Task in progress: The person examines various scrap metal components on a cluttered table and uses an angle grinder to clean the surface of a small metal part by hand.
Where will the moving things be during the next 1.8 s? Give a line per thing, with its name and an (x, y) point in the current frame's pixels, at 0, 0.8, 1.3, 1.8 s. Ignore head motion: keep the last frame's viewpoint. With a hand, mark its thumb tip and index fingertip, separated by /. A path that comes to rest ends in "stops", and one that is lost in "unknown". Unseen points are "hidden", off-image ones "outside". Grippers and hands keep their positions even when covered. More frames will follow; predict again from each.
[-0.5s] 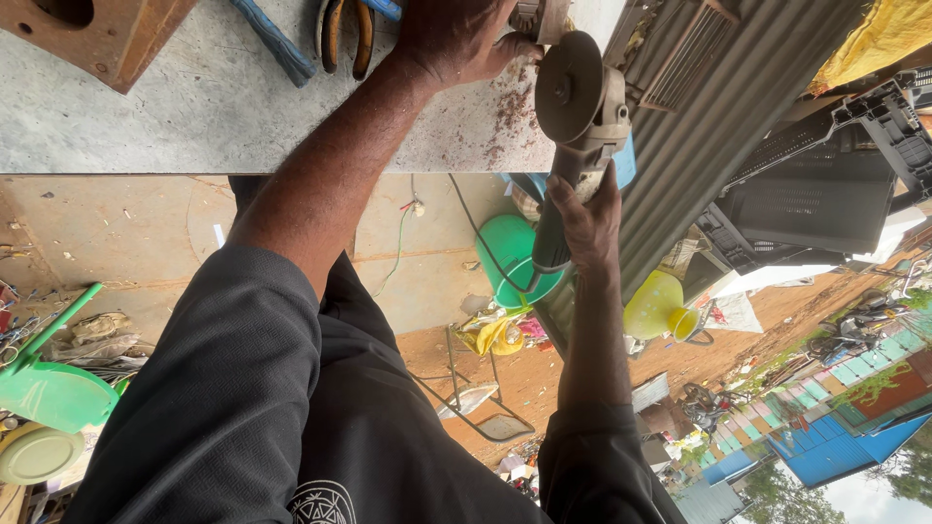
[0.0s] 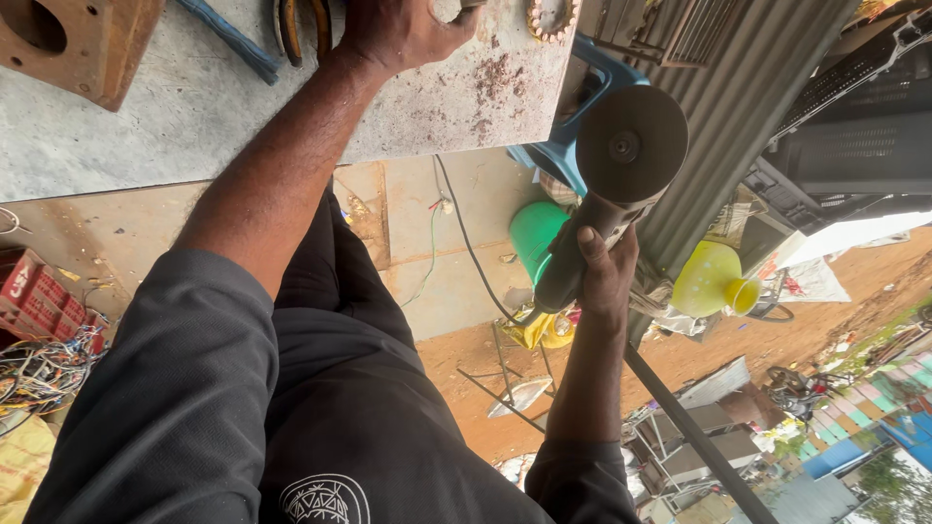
angle grinder: (609, 196) (576, 319) (560, 315) (524, 275)
right hand: (584, 234)/(594, 200) (621, 343)/(564, 307) (549, 353)/(548, 299) (500, 312)/(516, 266)

